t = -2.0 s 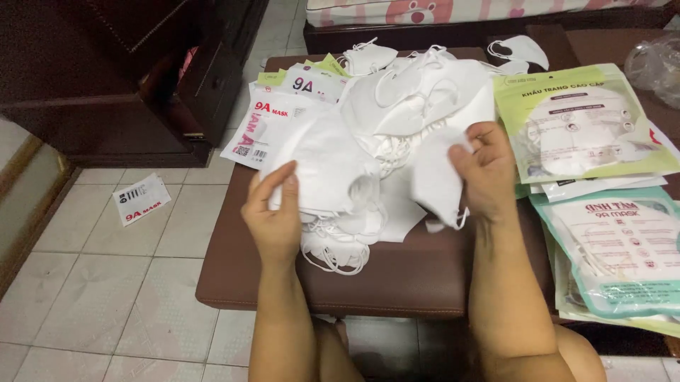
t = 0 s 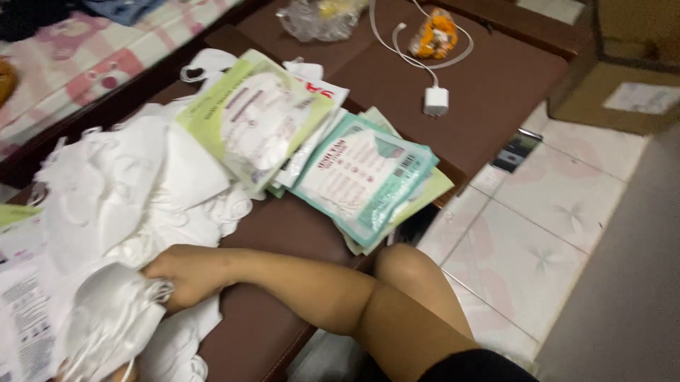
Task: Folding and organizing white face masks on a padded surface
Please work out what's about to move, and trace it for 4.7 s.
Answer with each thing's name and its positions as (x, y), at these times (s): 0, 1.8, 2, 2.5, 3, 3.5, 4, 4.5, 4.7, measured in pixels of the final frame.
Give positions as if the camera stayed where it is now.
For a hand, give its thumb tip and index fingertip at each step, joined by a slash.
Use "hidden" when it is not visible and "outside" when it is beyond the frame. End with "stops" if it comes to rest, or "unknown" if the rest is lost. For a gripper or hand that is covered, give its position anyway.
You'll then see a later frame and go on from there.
stack of white face masks: (112, 316) (126, 349) (96, 358) (110, 342) (128, 322) (131, 319) (130, 319) (133, 317) (129, 321)
right hand: (161, 312)/(155, 300) (139, 334)/(108, 305) (147, 325)/(100, 291) (157, 302)/(116, 264) (161, 280)/(153, 273) (168, 267)/(159, 258) (161, 273)/(144, 251) (170, 276)/(159, 259) (157, 278)/(137, 252)

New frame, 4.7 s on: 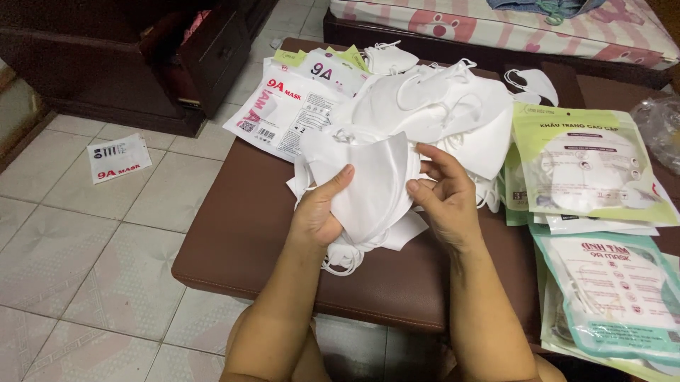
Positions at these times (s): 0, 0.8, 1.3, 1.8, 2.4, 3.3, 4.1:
stack of white face masks: (367, 183) (368, 184) (370, 185) (369, 183) (301, 147) (318, 161) (360, 173)
left hand: (356, 166)/(353, 155) (354, 161)/(347, 148) (357, 162)/(349, 149) (358, 166)/(345, 147) (287, 149)/(290, 134) (320, 155)/(297, 143) (350, 169)/(340, 152)
right hand: (412, 181)/(419, 154) (411, 181)/(412, 166) (412, 181)/(423, 150) (405, 189)/(427, 142) (377, 196)/(390, 163) (469, 154)/(477, 143) (401, 192)/(398, 198)

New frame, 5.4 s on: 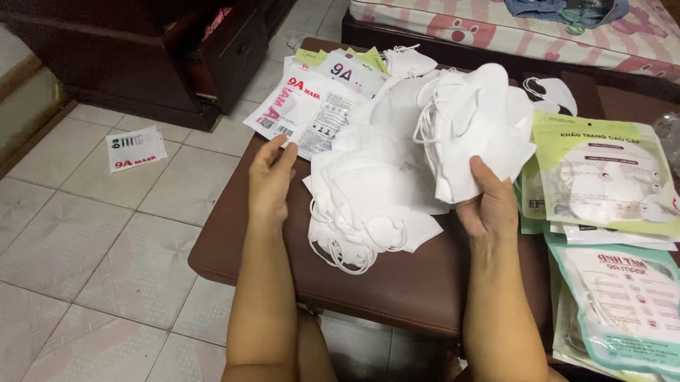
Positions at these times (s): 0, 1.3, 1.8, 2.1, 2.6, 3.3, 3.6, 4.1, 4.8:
stack of white face masks: (473, 133) (483, 129) (482, 131) (483, 131) (388, 203) (390, 214) (400, 204) (377, 207) hidden
red-lettered 9A mask bag: (303, 110) (320, 139) (341, 185) (337, 189) (295, 171) (312, 168) (322, 187) (332, 167) (330, 163)
left hand: (296, 144)/(285, 137) (258, 149)/(239, 158) (368, 232)/(358, 209) (359, 228)/(359, 219) (333, 189)/(330, 177) (344, 191)/(343, 170) (355, 195)/(355, 176) (354, 181)/(355, 160) (377, 186)/(380, 170)
right hand: (474, 156)/(481, 139) (481, 156)/(490, 136) (480, 153)/(496, 137) (479, 153)/(492, 134) (407, 207)/(407, 195) (412, 215)/(408, 207) (402, 199)/(406, 184) (386, 210)/(389, 198) (373, 195)/(371, 189)

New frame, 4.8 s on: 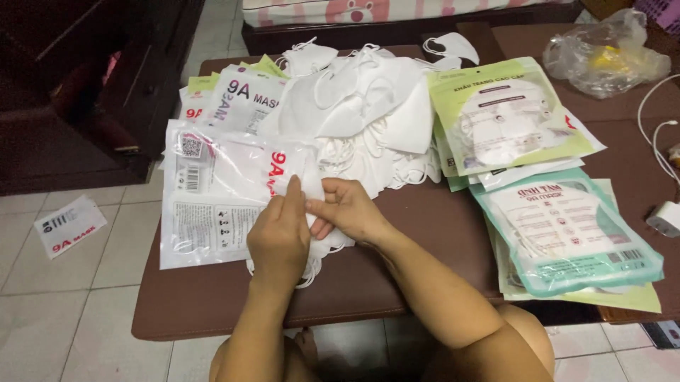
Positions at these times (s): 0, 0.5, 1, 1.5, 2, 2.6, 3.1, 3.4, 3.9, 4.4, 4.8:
red-lettered 9A mask bag: (236, 193) (260, 190) (275, 190) (291, 195) (299, 167) (411, 252) (428, 252) (436, 247) stops
stack of white face masks: hidden hidden hidden hidden hidden hidden hidden hidden hidden (301, 181) (272, 144)
left hand: (298, 197)/(296, 180) (311, 204)/(319, 188) (281, 213)/(239, 193) (288, 204)/(271, 195) (219, 194)/(247, 166) (388, 243)/(370, 215) (407, 245)/(356, 201) (364, 254)/(347, 233) (288, 267)/(286, 258) (231, 168)/(237, 168) (255, 137)/(239, 126)
right hand: (305, 204)/(304, 197) (314, 195)/(311, 199) (326, 191)/(326, 186) (338, 188)/(337, 180) (354, 173)/(359, 147) (498, 278)/(512, 258) (486, 311)/(490, 291) (439, 334)/(441, 313) (336, 221)/(340, 200) (319, 155)/(323, 145) (306, 135)/(312, 129)

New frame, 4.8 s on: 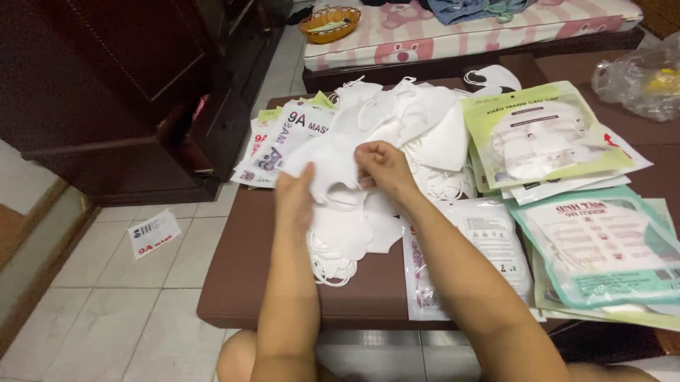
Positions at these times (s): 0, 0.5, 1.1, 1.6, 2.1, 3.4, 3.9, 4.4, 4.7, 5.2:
stack of white face masks: (324, 164) (292, 168) (305, 172) (295, 175) (311, 176) (294, 172) (303, 180) (340, 189) (320, 185) (317, 189)
white face mask: hidden (349, 197) (373, 177) hidden hidden hidden hidden hidden hidden hidden
white face mask: hidden hidden hidden hidden hidden (351, 194) (368, 148) hidden hidden hidden
left hand: (310, 158)/(298, 149) (279, 169)/(243, 156) (288, 166)/(295, 158) (273, 166)/(241, 155) (284, 173)/(285, 157) (269, 169)/(257, 160) (284, 179)/(287, 161) (331, 166)/(332, 167) (305, 162)/(297, 159) (304, 166)/(296, 163)
right hand: (355, 157)/(360, 152) (359, 204)/(358, 182) (385, 152)/(390, 151) (367, 169)/(368, 163) (361, 196)/(360, 181) (362, 202)/(362, 178) (397, 146)/(399, 142) (371, 169)/(371, 167) (373, 167)/(373, 168) (364, 211)/(363, 190)

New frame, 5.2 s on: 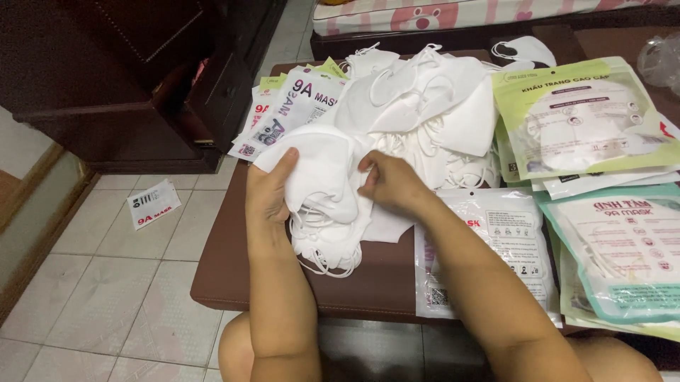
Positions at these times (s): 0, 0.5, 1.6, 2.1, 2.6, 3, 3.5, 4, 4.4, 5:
stack of white face masks: (313, 170) (295, 157) (324, 172) (323, 164) (323, 159) (336, 170) (325, 156) (332, 158) (320, 153) (340, 166)
white face mask: hidden hidden (365, 133) (383, 120) (398, 141) (408, 144) (392, 143) hidden hidden hidden
white face mask: hidden hidden hidden hidden hidden hidden hidden hidden (395, 146) (368, 161)
left hand: (300, 145)/(292, 141) (267, 138)/(259, 133) (316, 149)/(309, 146) (309, 140)/(304, 139) (316, 144)/(306, 138) (335, 151)/(325, 143) (326, 149)/(312, 130) (321, 147)/(308, 136) (303, 149)/(265, 118) (316, 151)/(329, 144)
right hand: (363, 194)/(363, 172) (328, 219)/(343, 168) (377, 149)/(388, 117) (405, 120)/(407, 113) (405, 128)/(419, 109) (429, 130)/(440, 115) (415, 116)/(420, 115) (392, 124)/(401, 118) (421, 136)/(430, 125) (387, 129)/(394, 123)

